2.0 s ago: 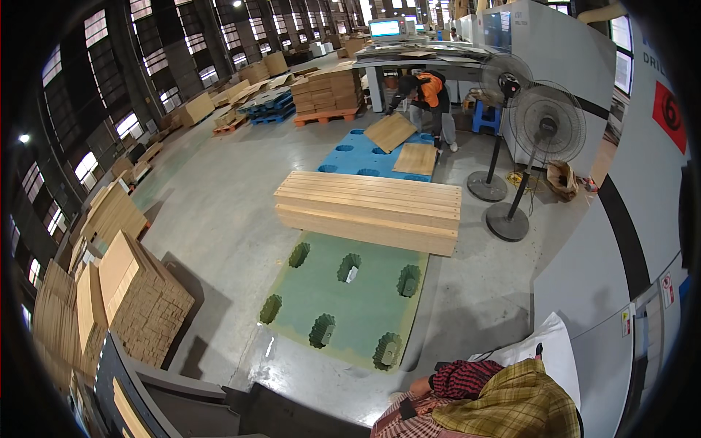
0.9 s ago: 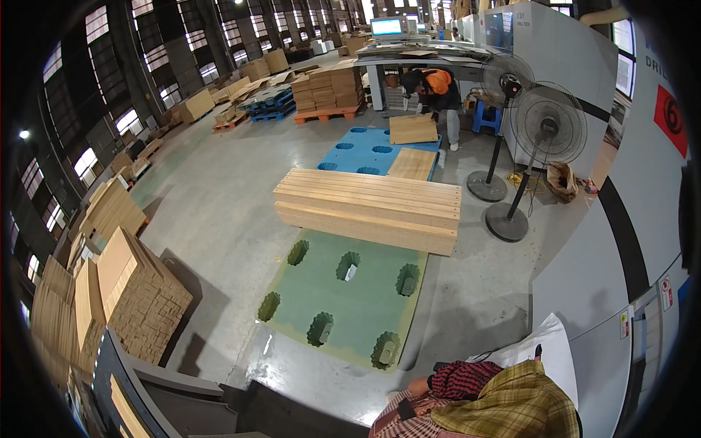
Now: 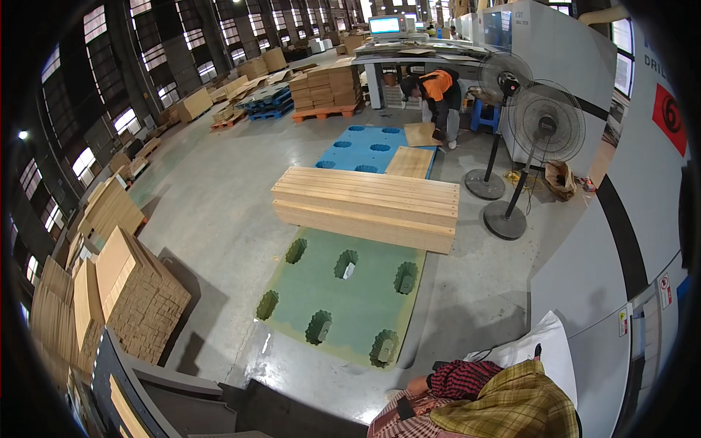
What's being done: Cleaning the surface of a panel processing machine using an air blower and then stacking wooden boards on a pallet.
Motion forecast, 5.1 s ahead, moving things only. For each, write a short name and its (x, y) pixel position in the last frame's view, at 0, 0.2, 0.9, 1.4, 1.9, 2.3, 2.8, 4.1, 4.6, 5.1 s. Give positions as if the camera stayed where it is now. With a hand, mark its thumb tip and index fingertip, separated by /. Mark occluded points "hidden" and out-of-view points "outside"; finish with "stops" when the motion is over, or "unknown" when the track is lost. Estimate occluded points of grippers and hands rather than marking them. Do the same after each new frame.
left hand: outside outside outside outside outside outside outside (187, 362)/(188, 362) (184, 290)/(188, 292) (187, 248)/(190, 249)
right hand: (413, 393)/(414, 392) (414, 393)/(415, 391) (413, 394)/(415, 392) (414, 394)/(415, 392) (413, 394)/(415, 393) (412, 394)/(415, 394) (403, 396)/(407, 395) (271, 330)/(276, 333) (248, 298)/(251, 300) (236, 224)/(238, 226)

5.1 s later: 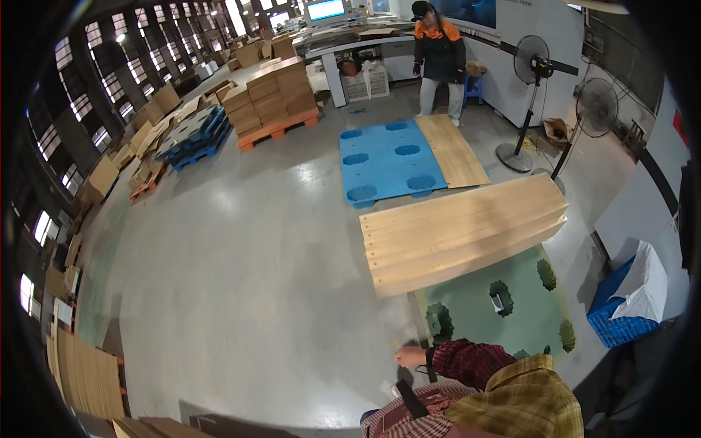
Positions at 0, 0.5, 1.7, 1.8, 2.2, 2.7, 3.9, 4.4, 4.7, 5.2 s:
left hand: outside (255, 365)/(256, 362) (249, 206)/(249, 209) (246, 203)/(249, 206) (287, 170)/(289, 173) (298, 164)/(299, 168) (302, 154)/(304, 158) stops
right hand: (399, 361)/(403, 362) (365, 335)/(369, 336) (321, 226)/(323, 231) (316, 219)/(319, 224) (329, 217)/(330, 221) (342, 191)/(341, 196) (327, 195)/(327, 198) stops

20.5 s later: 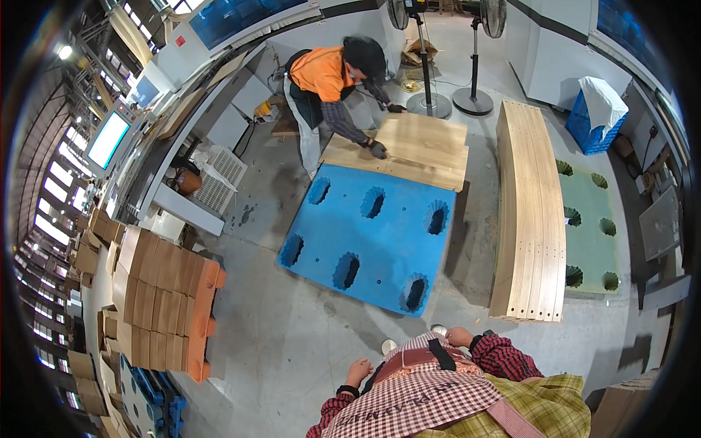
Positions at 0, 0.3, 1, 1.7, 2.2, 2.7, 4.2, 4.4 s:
left hand: (369, 362)/(368, 359) (369, 362)/(369, 360) (369, 360)/(368, 358) (369, 362)/(369, 359) (370, 363)/(369, 360) (370, 362)/(369, 359) (360, 360)/(360, 357) (271, 317)/(270, 312)
right hand: (449, 341)/(447, 338) (449, 341)/(447, 338) (449, 341)/(448, 338) (448, 341)/(447, 338) (447, 340)/(446, 339) (447, 340)/(447, 339) (438, 323)/(437, 321) (489, 197)/(485, 188)

